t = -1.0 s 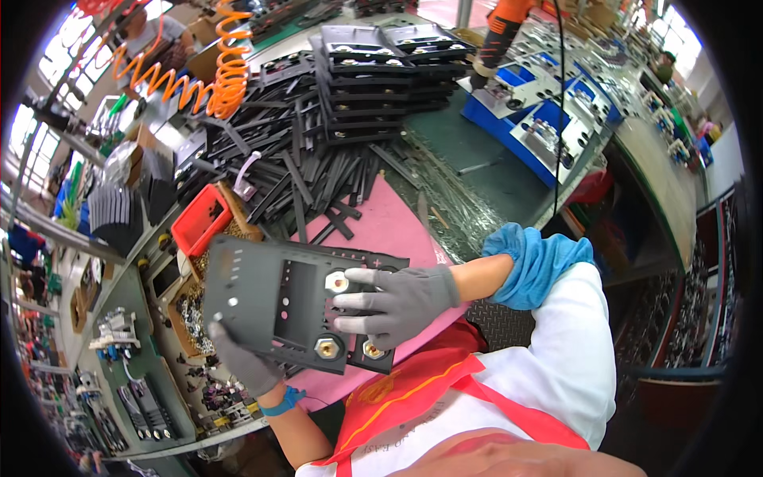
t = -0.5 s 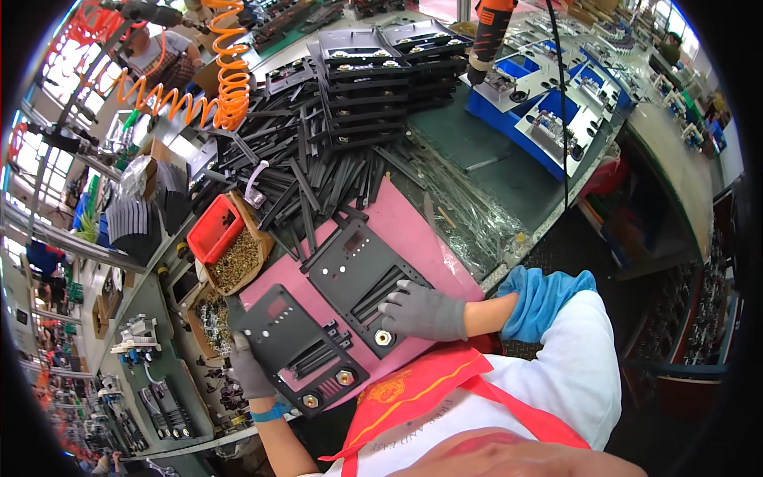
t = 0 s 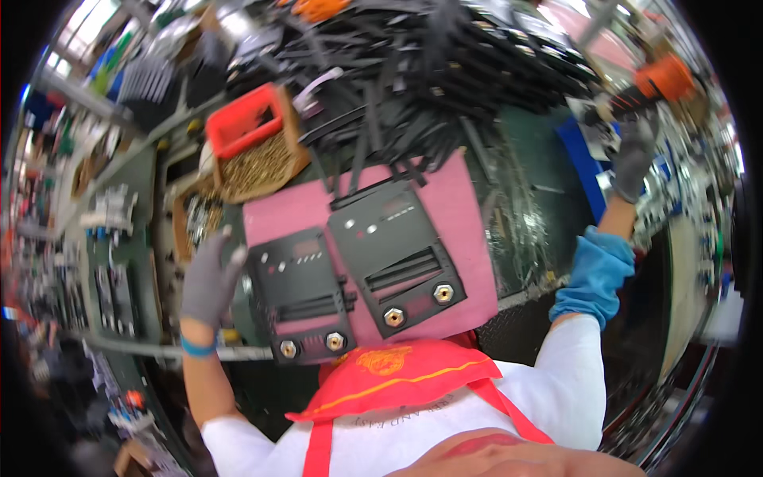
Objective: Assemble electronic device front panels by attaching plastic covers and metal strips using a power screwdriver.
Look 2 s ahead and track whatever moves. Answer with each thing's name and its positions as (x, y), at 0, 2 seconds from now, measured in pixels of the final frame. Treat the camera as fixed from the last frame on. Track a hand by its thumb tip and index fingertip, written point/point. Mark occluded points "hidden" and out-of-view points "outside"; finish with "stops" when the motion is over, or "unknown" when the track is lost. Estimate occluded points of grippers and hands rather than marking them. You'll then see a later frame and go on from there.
orange and black power screwdriver: (646, 88) (542, 134)
left hand: (242, 251)/(226, 231) (248, 111)/(251, 109)
right hand: (643, 120)/(644, 101) (491, 158)/(497, 148)

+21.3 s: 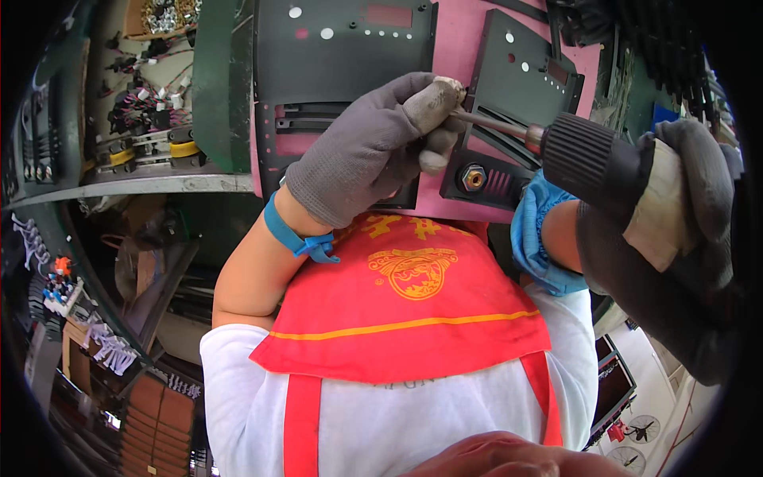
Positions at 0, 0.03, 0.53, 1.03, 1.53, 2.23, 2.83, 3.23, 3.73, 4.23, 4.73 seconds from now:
black front panel with brass sockets: (340, 83) (340, 83) (340, 83) (340, 83) (361, 96) (367, 105) (381, 111) (380, 114) (347, 68) stops
orange and black power screwdriver: (602, 165) (599, 164) (590, 156) (572, 163) (570, 94) (558, 73) (538, 74) (531, 78) (575, 102) (574, 92) (572, 101)
left hand: (436, 65)/(459, 95) (435, 60)/(459, 89) (431, 60)/(471, 93) (416, 77)/(462, 92) (345, 221)/(360, 196) (357, 205)/(368, 184) (371, 79)/(371, 42) (375, 72)/(376, 34) (396, 70)/(425, 72) (382, 49)/(442, 72) (382, 49)/(455, 77)

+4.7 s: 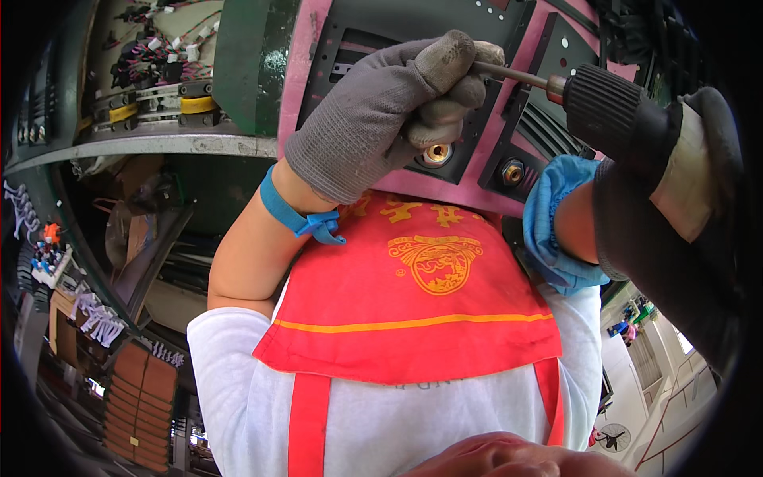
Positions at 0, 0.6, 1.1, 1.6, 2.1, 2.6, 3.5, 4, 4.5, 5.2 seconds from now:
black front panel with brass sockets: (393, 36) (401, 73) (393, 83) (394, 87) (393, 49) (393, 49) (393, 49) (393, 49) (404, 80) (407, 97)
orange and black power screwdriver: (622, 117) (577, 98) (576, 102) (538, 104) (611, 124) (605, 142) (618, 125) (610, 136) (588, 131) (565, 134)
left hand: (441, 23)/(503, 66) (357, 177)/(380, 150) (353, 184)/(375, 152) (379, 180)/(380, 166) (403, 73)/(433, 63) (447, 39)/(474, 38) (460, 50)/(488, 49) (433, 95)/(446, 87) (371, 177)/(393, 158) (387, 183)/(402, 164)

